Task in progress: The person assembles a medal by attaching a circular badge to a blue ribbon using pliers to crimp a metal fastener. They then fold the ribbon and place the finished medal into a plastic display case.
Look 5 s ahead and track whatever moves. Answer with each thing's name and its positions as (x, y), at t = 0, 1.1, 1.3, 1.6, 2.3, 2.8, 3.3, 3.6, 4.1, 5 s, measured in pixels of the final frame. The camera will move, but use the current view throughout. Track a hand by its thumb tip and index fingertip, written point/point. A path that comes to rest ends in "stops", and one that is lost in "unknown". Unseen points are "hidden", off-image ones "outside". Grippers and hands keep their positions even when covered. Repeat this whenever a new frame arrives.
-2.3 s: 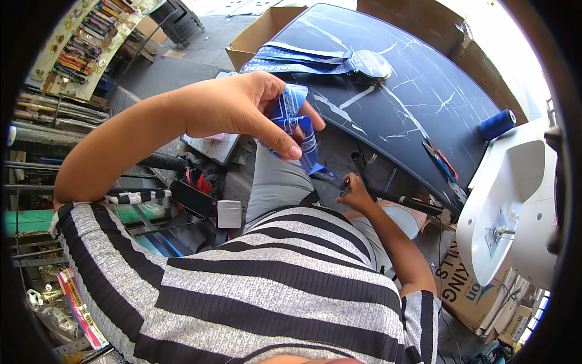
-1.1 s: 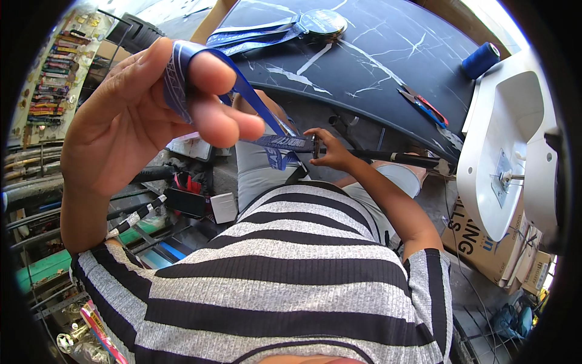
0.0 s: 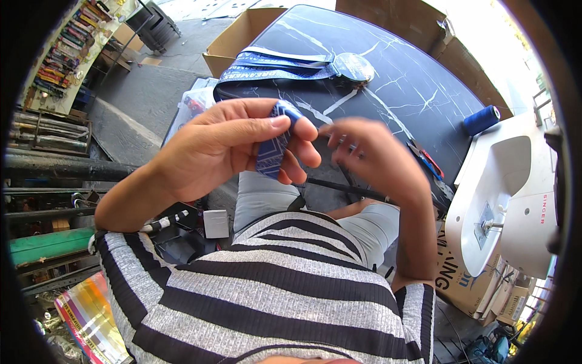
bunch of medals with blue ribbons: (274, 146) (262, 112) (221, 89) (236, 122) (315, 165) (322, 164) (307, 168) (301, 157) (271, 135) (286, 161)
round medal with blue ribbon: (353, 66) (341, 167) (324, 193) (324, 194) hidden hidden hidden hidden hidden hidden
round medal with blue ribbon: hidden (350, 71) (350, 71) (350, 71) (350, 71) (350, 71) (345, 70) (346, 69) (332, 196) (329, 190)
left hand: (277, 113)/(310, 133) (282, 108)/(300, 109) (237, 83)/(266, 93) (245, 80)/(275, 95) (318, 164)/(324, 160) (326, 153)/(328, 181) (318, 155)/(325, 169) (310, 121)/(324, 145) (290, 105)/(301, 114) (304, 139)/(304, 158)
right hand: (340, 162)/(328, 129) (319, 182)/(346, 142) (316, 208)/(329, 180) (319, 203)/(327, 184) (337, 173)/(334, 173) (350, 147)/(342, 149) (337, 87)/(350, 55) (337, 91)/(350, 52) (324, 211)/(339, 180) (327, 205)/(329, 180)

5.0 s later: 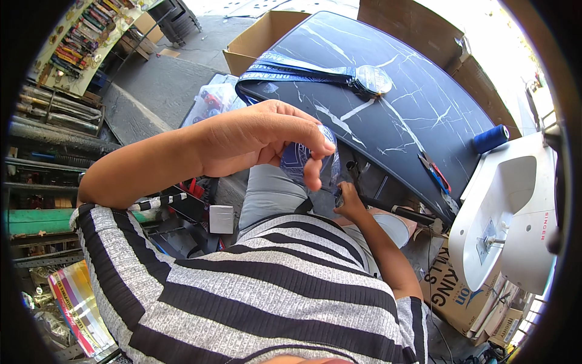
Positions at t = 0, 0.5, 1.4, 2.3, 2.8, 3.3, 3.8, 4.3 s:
bunch of medals with blue ribbons: (305, 159) (321, 153) (302, 147) (284, 135) (310, 163) (306, 174) (307, 150) (288, 144)
round medal with blue ribbon: (373, 80) (373, 80) (368, 81) (333, 193) hidden hidden hidden hidden
round medal with blue ribbon: hidden hidden hidden (368, 82) (368, 82) (368, 79) (353, 138) (329, 197)
left hand: (325, 139)/(322, 158) (336, 139)/(347, 148) (314, 95)/(327, 132) (303, 96)/(312, 107) (334, 141)/(340, 166) (328, 155)/(334, 171) (327, 101)/(334, 131) (310, 106)/(316, 118)
right hand: (333, 211)/(337, 186) (327, 212)/(332, 181) (352, 101)/(377, 61) (328, 211)/(334, 190) (331, 206)/(335, 193) (354, 96)/(369, 65) (329, 166)/(355, 114) (324, 214)/(333, 190)

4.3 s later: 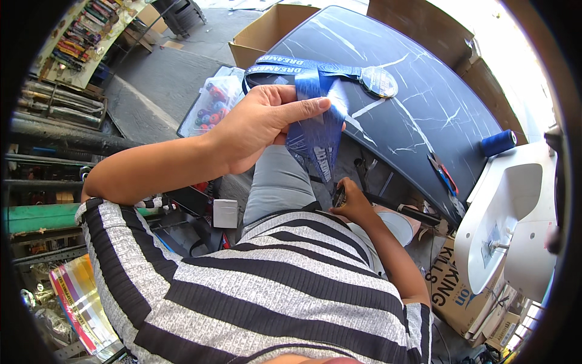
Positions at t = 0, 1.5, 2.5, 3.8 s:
bunch of medals with blue ribbons: (300, 141) (321, 156) (303, 164) (342, 179)
round medal with blue ribbon: (378, 82) (378, 82) (366, 173) hidden
left hand: (324, 103)/(329, 115) (338, 128)/(350, 157) (349, 99)/(353, 110) (352, 183)/(366, 173)
right hand: (329, 211)/(339, 186) (360, 167)/(362, 162) (341, 181)/(365, 135) (357, 197)/(345, 195)

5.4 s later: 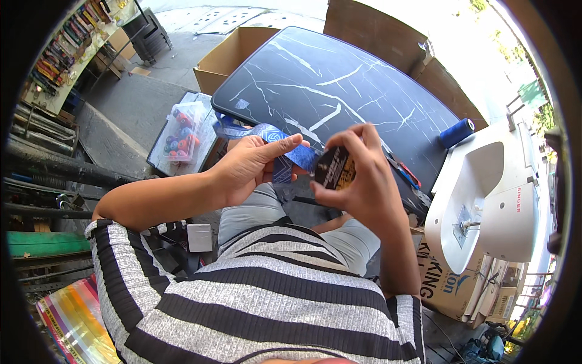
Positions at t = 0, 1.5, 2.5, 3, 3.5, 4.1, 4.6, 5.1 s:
bunch of medals with blue ribbons: (282, 168) (301, 197) (316, 216) (225, 117) (143, 77) hidden hidden hidden
left hand: (297, 133)/(304, 151) (314, 231)/(298, 206) (224, 58)/(271, 73) unknown
right hand: (318, 182)/(334, 147) (328, 214)/(321, 209) (306, 223)/(313, 165) (243, 185)/(246, 165) (217, 174)/(213, 142) (114, 76)/(122, 58) unknown

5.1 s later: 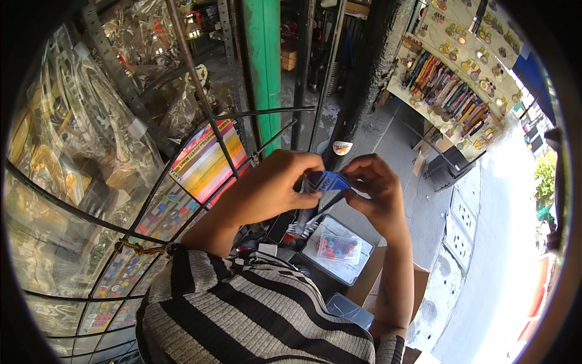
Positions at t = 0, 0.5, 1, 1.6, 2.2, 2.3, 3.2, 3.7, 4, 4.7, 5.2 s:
bunch of medals with blue ribbons: (320, 189) (294, 166) (297, 153) (273, 163) (255, 158) (255, 163) (261, 173) stops
left hand: (316, 197)/(316, 178) (309, 133)/(299, 116) (304, 110)/(291, 96) (277, 120)/(261, 107) (259, 155)/(245, 153) (254, 148)/(240, 153) (340, 128)/(310, 90) (363, 107)/(348, 72) (356, 113)/(335, 68) (249, 183)/(208, 193) (228, 215)/(199, 228)
right hand: (343, 197)/(347, 168) (329, 130)/(332, 116) (319, 109)/(318, 97) (277, 106)/(270, 100) (240, 111)/(232, 107) (239, 112)/(233, 110) (420, 208)/(417, 194) (334, 315)/(350, 308) (349, 308)/(348, 304) (403, 217)/(404, 216) (400, 192)/(393, 193)

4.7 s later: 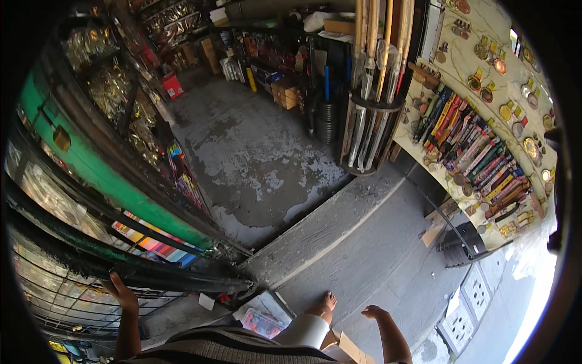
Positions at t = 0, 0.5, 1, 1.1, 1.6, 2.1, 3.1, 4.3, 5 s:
left hand: (111, 275)/(103, 268) (130, 278)/(115, 278) (132, 289)/(126, 284) (161, 303)/(142, 300) (277, 237)/(275, 240) (252, 63)/(244, 68) (239, 7)/(241, 12) outside outside
right hand: (358, 315)/(363, 313) (330, 303)/(329, 298) (345, 245)/(339, 246) (354, 224)/(350, 224) (430, 200)/(430, 206) (300, 75)/(297, 76) (242, 14)/(242, 14) (259, 1)/outside outside

